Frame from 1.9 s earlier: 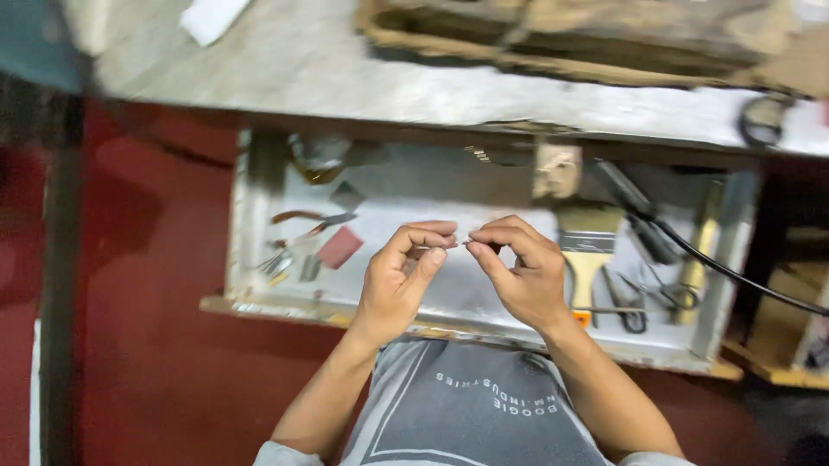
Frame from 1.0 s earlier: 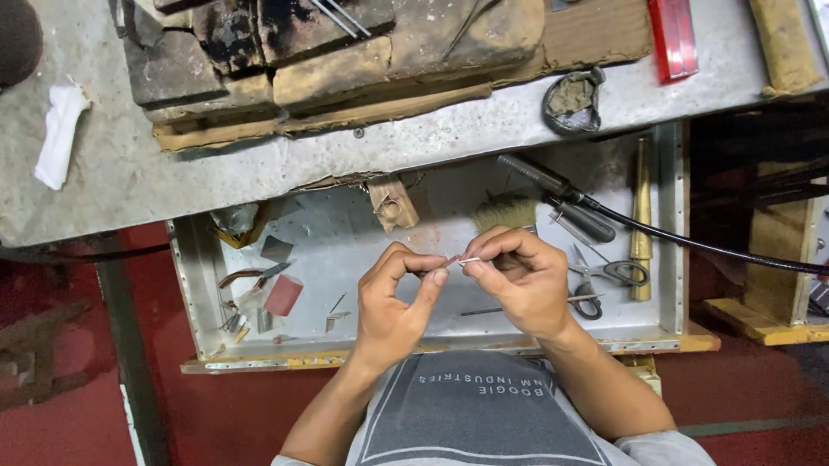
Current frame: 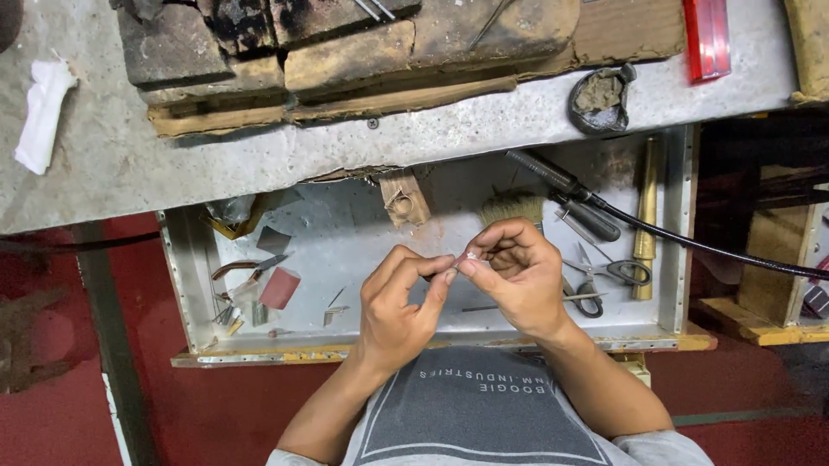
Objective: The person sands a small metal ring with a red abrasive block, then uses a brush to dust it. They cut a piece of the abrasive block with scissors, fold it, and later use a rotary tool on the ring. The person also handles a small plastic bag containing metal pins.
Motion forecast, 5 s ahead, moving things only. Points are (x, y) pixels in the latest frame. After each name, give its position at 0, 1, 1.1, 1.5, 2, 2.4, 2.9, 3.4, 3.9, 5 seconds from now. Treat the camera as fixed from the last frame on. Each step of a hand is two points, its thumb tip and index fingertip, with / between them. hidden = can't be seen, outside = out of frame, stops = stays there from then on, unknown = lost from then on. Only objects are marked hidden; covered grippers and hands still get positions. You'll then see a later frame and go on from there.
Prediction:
small metal ring: (471, 256) (483, 259) (483, 263) (474, 292) (466, 287) (460, 284) (465, 289) hidden hidden hidden
small folded red sandpaper piece: (456, 261) (460, 273) (461, 274) (457, 297) hidden hidden hidden hidden hidden hidden
left hand: (450, 269)/(449, 259) (462, 276)/(459, 264) (457, 276)/(459, 269) (449, 295)/(454, 306) (473, 300)/(468, 297) (450, 278)/(449, 286) (471, 294)/(470, 275) (395, 253)/(432, 236) (439, 270)/(438, 278) (504, 291)/(505, 285)
right hand: (464, 265)/(482, 242) (477, 259)/(482, 261) (477, 264)/(484, 265) (467, 296)/(468, 291) (476, 286)/(498, 309) (477, 299)/(470, 285) (476, 280)/(479, 302) (426, 349)/(402, 313) (446, 285)/(445, 275) (558, 206)/(580, 208)

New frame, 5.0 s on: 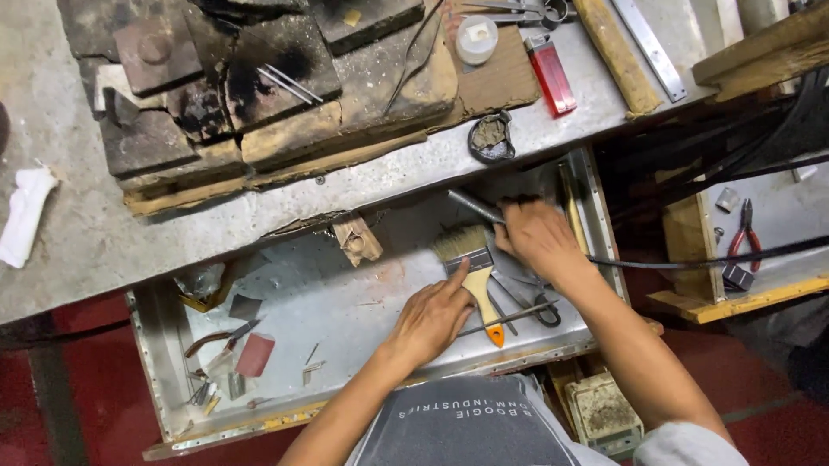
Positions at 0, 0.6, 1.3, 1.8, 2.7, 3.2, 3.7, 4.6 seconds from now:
rotary tool handpiece with black cable: (482, 208) (529, 277) (454, 287) (458, 298) (527, 285) (545, 277) (518, 282) (517, 218)
black-handled chuck key: (530, 240) (530, 240) (511, 235) (597, 300) (649, 252) hidden hidden (569, 249)
left hand: (466, 311)/(466, 306) (479, 314)/(476, 306) (503, 334)/(507, 322) (482, 378)/(494, 361) (511, 390)/(512, 381) (512, 395)/(518, 380) (491, 378)/(494, 363) (223, 304)/(216, 305)
right hand: (498, 229)/(517, 228) (546, 303)/(550, 278) (518, 249)/(532, 242) (568, 319)/(576, 272) (673, 254)/(654, 232) unknown

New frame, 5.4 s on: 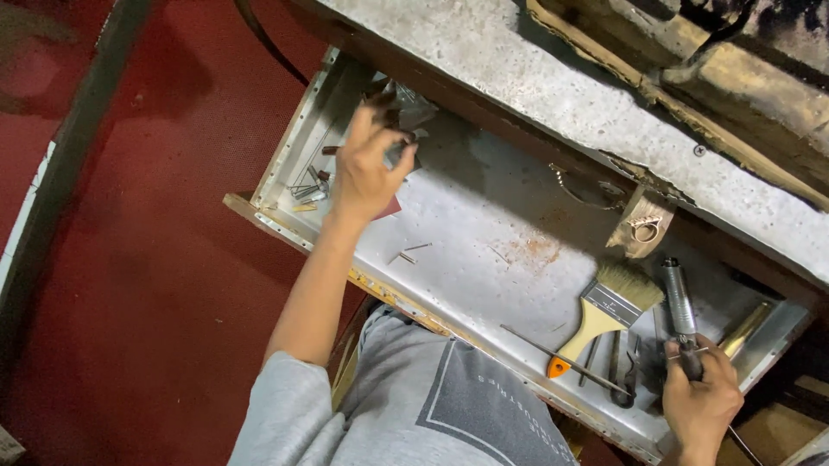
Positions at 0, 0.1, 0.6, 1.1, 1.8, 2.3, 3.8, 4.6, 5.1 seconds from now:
small metal ring: hidden hidden hidden (380, 116) (392, 152) (533, 245) (553, 271) (568, 312) (572, 330)
small folded red sandpaper piece: hidden hidden hidden hidden (371, 138) (519, 223) (532, 248) (548, 301) (556, 320)
black-handled chuck key: (690, 360) (689, 360) (688, 362) (695, 365) (657, 364) (639, 347) (671, 365) (741, 390) (742, 381)
small plastic bag of metal pins: hidden hidden hidden (399, 120) (412, 170) (554, 273) (577, 278) (589, 304) (591, 319)
thin metal bit: hidden hidden hidden hidden hidden hidden (593, 342) (656, 337) (653, 319)
left hand: (413, 144)/(401, 140) (416, 154)/(405, 149) (414, 143)/(403, 140) (375, 114)/(376, 110) (392, 153)/(406, 132) (526, 239)/(528, 241) (556, 271)/(557, 263) (567, 313)/(572, 303) (565, 323)/(576, 323)
right hand: (673, 348)/(681, 352) (672, 348)/(681, 349) (669, 352)/(675, 356) (687, 345)/(688, 349) (623, 335)/(624, 331) (570, 328)/(571, 320) (604, 348)/(597, 333) (666, 343)/(670, 332) (672, 323)/(688, 314)

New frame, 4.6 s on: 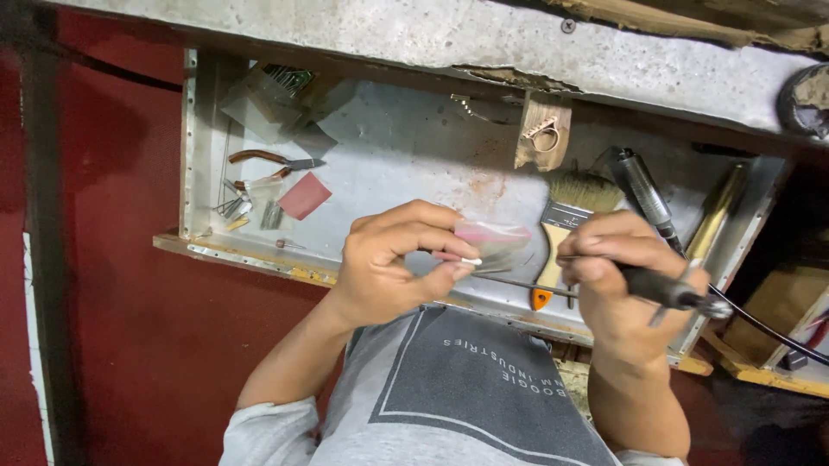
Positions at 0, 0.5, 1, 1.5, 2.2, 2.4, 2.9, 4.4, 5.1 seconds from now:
small metal ring: (470, 261) (481, 278) (483, 276) hidden hidden hidden hidden (275, 257) (294, 178)
small folded red sandpaper piece: (447, 256) (462, 273) (463, 273) hidden hidden hidden hidden hidden (275, 176)
black-handled chuck key: (662, 289) (646, 284) (616, 289) (576, 296) (549, 202) (539, 172) (506, 171) (563, 319) (576, 251)
small plastic bag of metal pins: (490, 246) (498, 260) (498, 257) (482, 259) (252, 226) (241, 215) (256, 224) hidden (253, 189)
thin metal bit: (570, 258) (547, 244) (532, 249) hidden hidden hidden hidden hidden hidden
wooden drawer with reddish front: hidden hidden hidden hidden hidden hidden (452, 84) (436, 187) (432, 141)
left hand: (471, 262)/(470, 251) (474, 272)/(481, 270) (480, 275)/(482, 268) (479, 273)/(484, 268) (279, 222)/(281, 216) (252, 203)/(249, 199) (280, 207)/(279, 206) (277, 258)/(270, 251) (293, 175)/(288, 171)
right hand: (579, 261)/(584, 247) (566, 243)/(582, 227) (541, 250)/(559, 239) (562, 267)/(536, 249) (535, 199)/(547, 196) (533, 176)/(541, 162) (497, 183)/(514, 177) (548, 297)/(563, 300) (565, 229)/(576, 227)

